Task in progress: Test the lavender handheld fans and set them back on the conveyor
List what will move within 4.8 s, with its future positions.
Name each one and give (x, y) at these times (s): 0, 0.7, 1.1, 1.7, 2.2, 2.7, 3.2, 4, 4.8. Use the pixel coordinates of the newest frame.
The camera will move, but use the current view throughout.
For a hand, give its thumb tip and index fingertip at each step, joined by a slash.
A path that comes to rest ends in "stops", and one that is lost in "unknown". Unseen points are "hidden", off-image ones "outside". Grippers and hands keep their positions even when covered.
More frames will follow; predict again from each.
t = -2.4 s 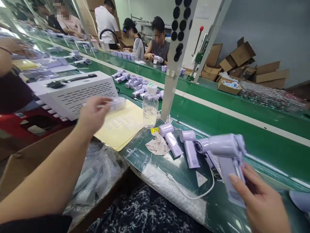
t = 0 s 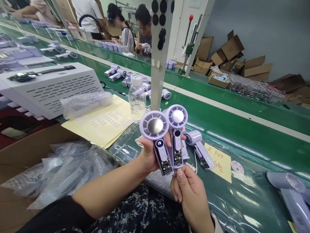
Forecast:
lavender handheld fan: (158, 140) (156, 133) (164, 138) (166, 141) (162, 141) (163, 141) (171, 144) (184, 148) (182, 146)
lavender handheld fan: (177, 133) (171, 127) (178, 133) (179, 136) (177, 136) (178, 135) (210, 148) (213, 159) (214, 164)
white charging cable: (196, 165) (196, 166) (196, 166) (194, 166) (194, 166) (194, 166) (187, 180) stops
left hand: (142, 137)/(171, 147) (141, 127)/(166, 138) (149, 131)/(171, 143) (155, 138)/(174, 148) (149, 139)/(172, 148) (146, 131)/(170, 143) unknown
right hand: (180, 166)/(177, 183) (173, 173)/(170, 184) (170, 169)/(167, 182) (174, 170)/(170, 185) (171, 170)/(168, 184) (170, 174)/(164, 185) (196, 155)/(195, 149) (209, 167)/(205, 158) (212, 167)/(203, 162)

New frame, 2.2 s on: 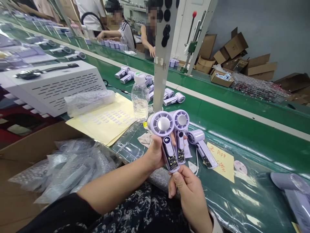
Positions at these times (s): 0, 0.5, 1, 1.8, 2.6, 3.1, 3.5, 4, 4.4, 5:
lavender handheld fan: (166, 139) (167, 139) (175, 142) (188, 147) (185, 145) (184, 145) (194, 157) (203, 163) (203, 165) (131, 157)
lavender handheld fan: (181, 135) (182, 134) (213, 147) (216, 158) (217, 164) (217, 162) (221, 174) (228, 183) (227, 186) (152, 157)
white charging cable: (197, 165) (197, 164) (177, 176) stops
left hand: (153, 138)/(175, 146) (151, 130)/(173, 142) unknown
right hand: (175, 169)/(171, 182) (173, 173)/(167, 184) (200, 154)/(198, 148) (212, 166)/(208, 157) (215, 166)/(207, 161) (215, 172)/(206, 164) (235, 169)/(212, 163) (244, 173)/(222, 165) (244, 179)/(219, 174) (161, 145)/(168, 129)

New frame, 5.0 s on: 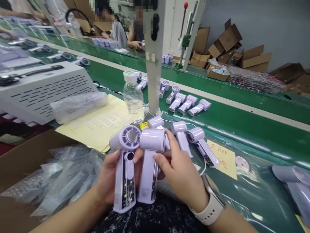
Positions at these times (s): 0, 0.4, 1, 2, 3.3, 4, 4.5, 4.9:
lavender handheld fan: (126, 165) (96, 150) (108, 149) (131, 140) (266, 155) (240, 161) (204, 129) (300, 148)
lavender handheld fan: (150, 162) (115, 138) (120, 126) (144, 123) outside outside hidden (301, 178)
crumpled white cloth: hidden hidden (149, 132) hidden (167, 129) stops
left hand: (124, 147)/(137, 162) (98, 137)/(116, 147) (121, 156)/(149, 142) (144, 155)/(154, 151) (238, 150)/(215, 134) (215, 153)/(214, 146) (205, 119)/(194, 96) (246, 154)/(241, 123)
right hand: (159, 148)/(166, 130) (147, 132)/(144, 136) (150, 128)/(148, 116) (164, 142)/(161, 134) (257, 157)/(245, 144) (246, 192)/(274, 162) outside (222, 167)/(241, 134)

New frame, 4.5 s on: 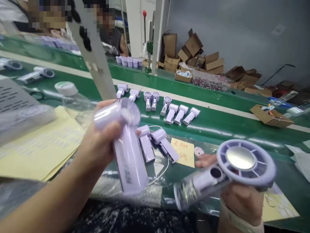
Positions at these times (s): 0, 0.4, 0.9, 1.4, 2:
lavender handheld fan: (125, 142) (193, 143) (249, 157) (258, 161) (258, 161)
lavender handheld fan: (228, 172) (202, 164) (266, 159) (273, 166) (273, 166)
lavender handheld fan: (181, 115) (181, 115) (181, 115) (181, 115) (196, 119)
lavender handheld fan: (192, 116) (192, 116) (192, 116) (192, 116) (206, 119)
left hand: (125, 133)/(119, 112) (185, 151)/(180, 125) (157, 140)/(163, 143) (141, 141)/(147, 136) (133, 147)/(137, 143)
right hand: (224, 180)/(218, 149) (171, 166)/(190, 132) (249, 159)/(255, 149) (185, 118)/(190, 116) (192, 122)/(198, 117)

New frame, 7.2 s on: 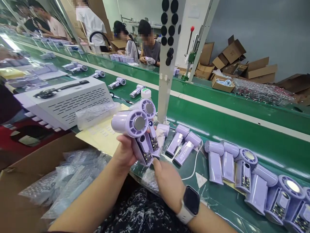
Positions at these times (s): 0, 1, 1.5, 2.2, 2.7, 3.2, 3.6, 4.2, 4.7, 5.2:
lavender handheld fan: (136, 133) (175, 139) (167, 139) (173, 144) (185, 143) (200, 153) (198, 153) (197, 155) stops
lavender handheld fan: (150, 123) (190, 133) (185, 133) (190, 136) (228, 154) (226, 165) (225, 166) (224, 168) (226, 169) (231, 170)
left hand: (116, 136)/(147, 134) (163, 136)/(184, 145) (152, 130)/(176, 143) (161, 137)/(182, 144) (186, 151)/(189, 146) (208, 173)/(202, 162) (207, 172)/(201, 162) (206, 164)/(199, 160) (206, 166)/(200, 160) (205, 151)/(199, 153)
right hand: (158, 173)/(151, 164) (187, 168)/(180, 184) (185, 182)/(178, 191) (193, 173)/(186, 182) (219, 164)/(213, 157) (218, 173)/(214, 165) (217, 174)/(212, 165) (221, 171)/(213, 170) (222, 171)/(214, 170) (241, 172)/(221, 175)

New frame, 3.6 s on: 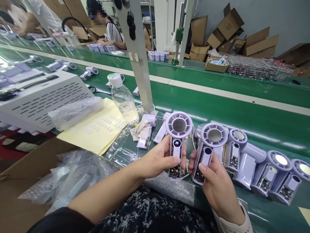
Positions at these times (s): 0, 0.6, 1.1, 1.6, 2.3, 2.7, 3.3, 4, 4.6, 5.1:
lavender handheld fan: (177, 141) (178, 143) (177, 143) (180, 143) (187, 154) (184, 153) (191, 154) (188, 158) hidden hidden
lavender handheld fan: (208, 150) (207, 152) (209, 153) (213, 154) (214, 166) (216, 167) (218, 166) (233, 178) hidden hidden
left hand: (184, 160)/(182, 149) (185, 152)/(182, 147) (185, 153)/(182, 147) (185, 138)/(182, 140) (188, 150)/(184, 145) (192, 159)/(193, 152) (191, 158)/(190, 141) (189, 168)/(189, 149) unknown
right hand: (199, 160)/(196, 151) (204, 156)/(197, 155) (205, 156)/(198, 155) (222, 155)/(204, 160) (223, 157)/(208, 153) (223, 156)/(209, 161) (227, 156)/(221, 142) (213, 181)/(225, 155) unknown

